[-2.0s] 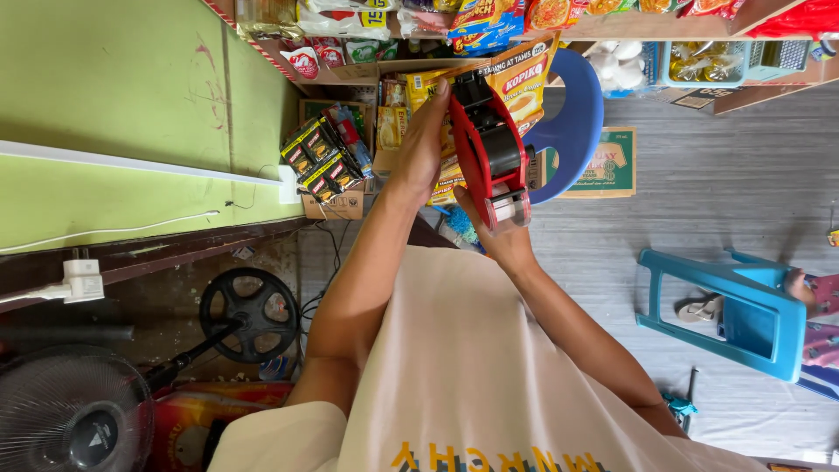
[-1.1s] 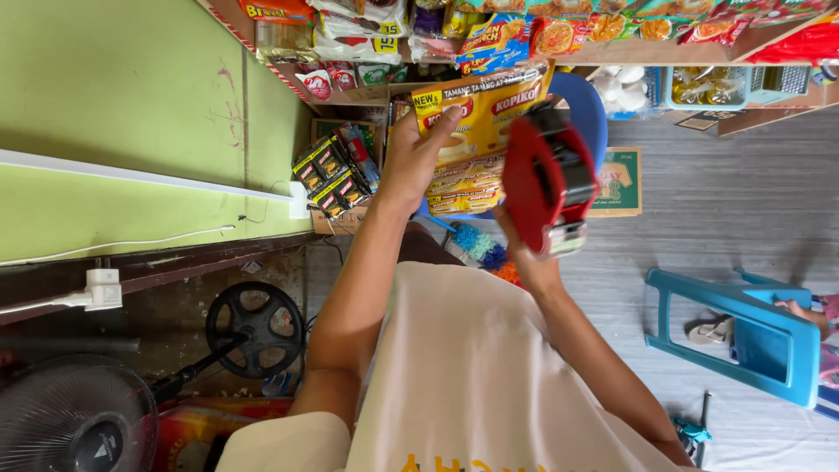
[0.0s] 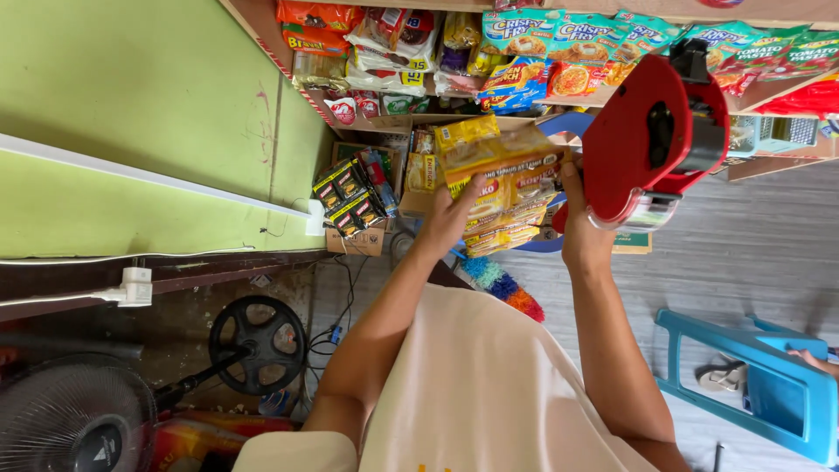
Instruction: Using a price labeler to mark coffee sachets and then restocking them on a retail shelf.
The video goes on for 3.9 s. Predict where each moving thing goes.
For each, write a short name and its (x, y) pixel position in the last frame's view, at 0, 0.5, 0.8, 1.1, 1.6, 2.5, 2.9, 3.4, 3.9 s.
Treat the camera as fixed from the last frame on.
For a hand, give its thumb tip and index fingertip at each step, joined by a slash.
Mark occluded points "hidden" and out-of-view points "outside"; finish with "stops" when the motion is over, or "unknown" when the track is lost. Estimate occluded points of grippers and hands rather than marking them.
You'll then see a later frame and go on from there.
red price labeler: (653, 139) (537, 213) (514, 201) (509, 198) (510, 202) (513, 201) (514, 202) (520, 212) (627, 167)
strip of yellow Kopiko coffee sachets: (501, 186) (498, 162) (509, 162) (507, 160) (519, 163) (522, 160) (521, 160) (504, 158) (502, 171)
left hand: (479, 181)/(487, 173) (465, 134)/(494, 132) (468, 136)/(490, 126) (469, 136)/(497, 131) (469, 139)/(499, 138) (471, 137)/(499, 134) (472, 137)/(498, 139) (470, 131)/(490, 129) (459, 151)/(474, 142)
right hand: (566, 167)/(573, 161) (502, 244)/(516, 228) (484, 239)/(495, 224) (478, 236)/(492, 218) (480, 235)/(491, 222) (482, 233)/(498, 216) (484, 236)/(496, 219) (489, 245)/(502, 227) (549, 197)/(566, 186)

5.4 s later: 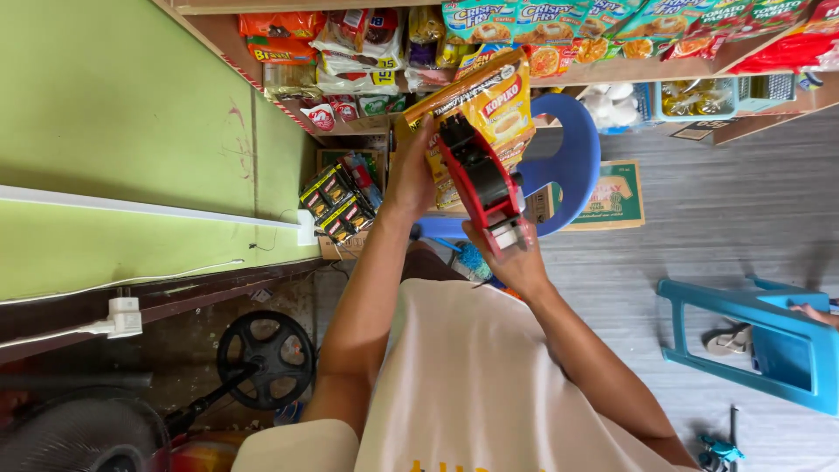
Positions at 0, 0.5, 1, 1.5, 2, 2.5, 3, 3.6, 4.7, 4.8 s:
red price labeler: (484, 182) (482, 182) (486, 186) (486, 182) (487, 184) (485, 191) (606, 142) (612, 97) (486, 195) (487, 194)
strip of yellow Kopiko coffee sachets: (480, 121) (485, 130) (492, 132) (492, 131) (495, 134) (484, 128) (470, 142) (480, 146) (486, 140) (489, 140)
left hand: (425, 119)/(450, 107) (432, 126)/(458, 126) (437, 127)/(465, 127) (435, 124)/(463, 121) (440, 126)/(471, 133) (425, 122)/(451, 115) (435, 137)/(446, 127) (432, 162)/(448, 145) (433, 141)/(454, 138) (435, 141)/(458, 140)
right hand: (467, 227)/(478, 215) (459, 222)/(468, 212) (462, 221)/(472, 214) (464, 219)/(474, 214) (462, 221)/(474, 214) (466, 232)/(477, 223) (526, 182)/(542, 159) (531, 148)/(541, 145) (465, 237)/(474, 229) (466, 235)/(475, 230)

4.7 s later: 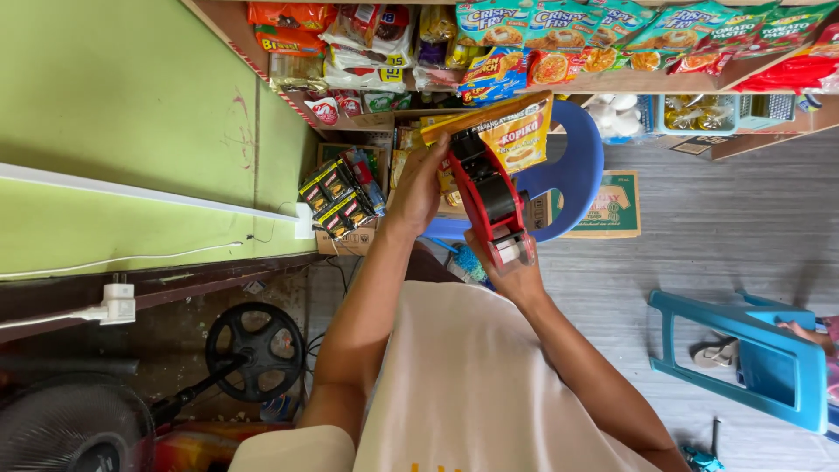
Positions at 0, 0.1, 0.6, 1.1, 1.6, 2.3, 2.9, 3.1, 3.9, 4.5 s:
red price labeler: (489, 197) (490, 196) (495, 198) (496, 196) (497, 195) (498, 196) (575, 201) (616, 163) (615, 136) (633, 129)
strip of yellow Kopiko coffee sachets: (493, 142) (495, 142) (505, 148) (510, 149) (509, 145) (511, 149) (480, 151) (483, 153) (479, 165) (478, 171)
left hand: (440, 140)/(461, 139) (442, 140)/(464, 141) (448, 139)/(472, 133) (453, 140)/(477, 153) (453, 140)/(478, 153) (454, 140)/(479, 155) (453, 144)/(463, 135) (451, 142)/(460, 138) (447, 177)/(449, 161) (483, 220)/(485, 202)
right hand: (466, 238)/(475, 230) (467, 236)/(476, 231) (469, 235)/(479, 234) (469, 232)/(479, 222) (469, 229)/(480, 217) (469, 233)/(480, 219) (509, 227)/(511, 223) (537, 195)/(543, 182) (536, 169)/(545, 167) (544, 164)/(558, 155)

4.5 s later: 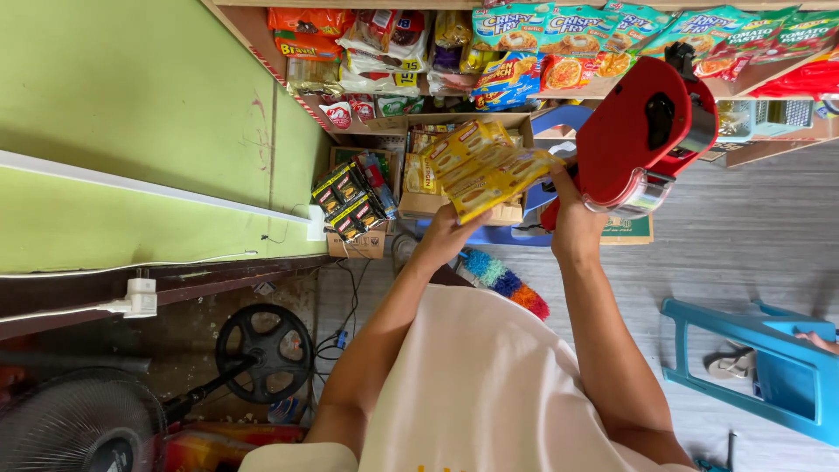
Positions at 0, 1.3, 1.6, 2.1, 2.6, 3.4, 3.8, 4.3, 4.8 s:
red price labeler: (645, 134) (508, 202) (508, 204) (509, 202) (505, 211) (605, 157) (646, 128) (517, 201) (509, 203)
strip of yellow Kopiko coffee sachets: (490, 173) (514, 150) (514, 152) (515, 150) (504, 143) (500, 156) (500, 196) (509, 165) (516, 152)
left hand: (493, 221)/(496, 204) (461, 149)/(488, 166) (464, 149)/(492, 164) (466, 148)/(490, 159) (454, 141)/(480, 132) (462, 150)/(470, 137) (480, 192)/(490, 183) (468, 145)/(493, 152) (469, 143)/(494, 147)
right hand: (555, 167)/(570, 158) (484, 241)/(493, 223) (484, 239)/(494, 228) (484, 236)/(494, 224) (484, 245)/(496, 228) (538, 196)/(547, 199) (558, 163)/(567, 161) (491, 239)/(506, 220) (483, 236)/(493, 222)

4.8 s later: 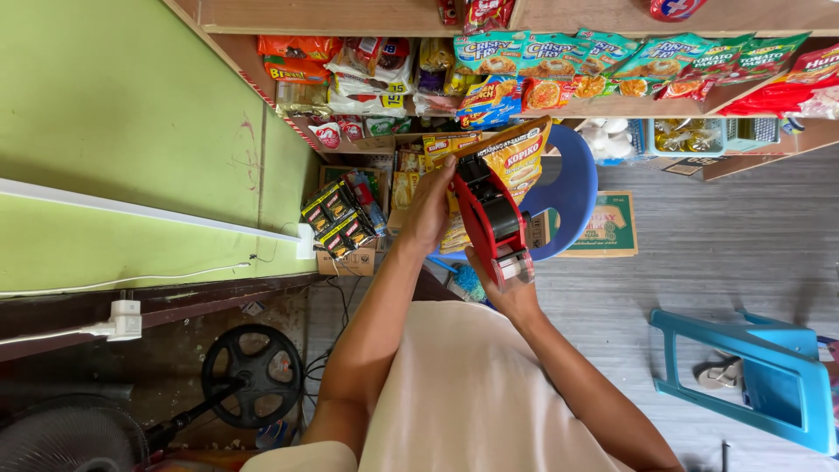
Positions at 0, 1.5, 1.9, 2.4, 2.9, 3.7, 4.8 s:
red price labeler: (492, 219) (491, 218) (492, 219) (519, 235) (612, 165) (558, 205) (499, 222)
strip of yellow Kopiko coffee sachets: (496, 170) (498, 166) (493, 169) (481, 166) (490, 179) (483, 197) (509, 167)
left hand: (449, 163)/(474, 165) (442, 161)/(461, 149) (428, 160)/(454, 146) (450, 163)/(464, 151) (433, 167)/(462, 153) (456, 171)/(474, 174) (456, 163)/(477, 151)
right hand: (468, 252)/(478, 238) (470, 254)/(480, 239) (470, 255)/(479, 240) (487, 265)/(503, 241) (532, 200)/(546, 186) (518, 236)/(526, 225) (474, 257)/(484, 252)

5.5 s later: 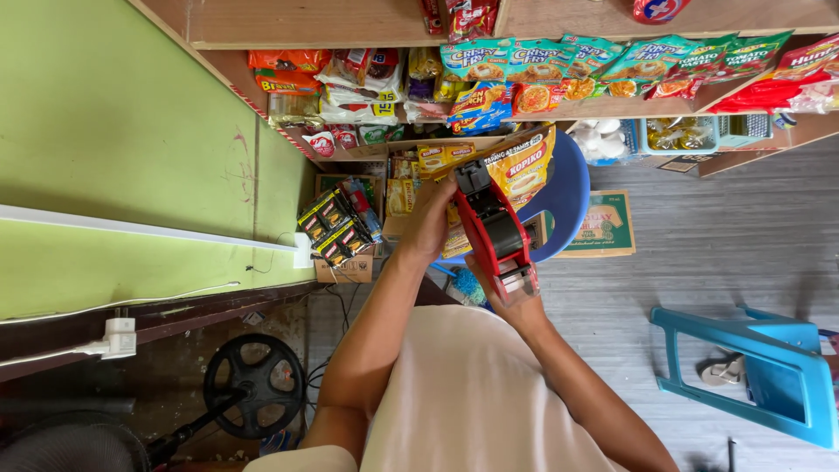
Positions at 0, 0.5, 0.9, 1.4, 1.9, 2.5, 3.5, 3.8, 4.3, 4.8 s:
red price labeler: (494, 229) (489, 230) (560, 236) (586, 179) (628, 160) (542, 224) (500, 233) (500, 233) (558, 233) (606, 186)
strip of yellow Kopiko coffee sachets: (503, 176) (494, 166) (481, 177) (472, 180) (485, 204) (470, 197) (501, 181) (498, 180) (478, 188) (484, 195)
left hand: (454, 175)/(476, 163) (452, 181)/(469, 175) (424, 167)/(458, 158) (406, 159)/(443, 151) (452, 206)/(469, 197) (449, 185)/(460, 175) (448, 183)/(467, 173) (448, 181)/(468, 169) (451, 182)/(460, 169) (442, 186)/(460, 174)
right hand: (467, 262)/(475, 253) (467, 265)/(477, 255) (505, 255)/(509, 243) (515, 217)/(529, 205) (542, 190)/(552, 188) (499, 255)/(503, 249) (475, 267)/(485, 253) (476, 265)/(486, 251) (510, 258)/(516, 244) (528, 220)/(542, 202)

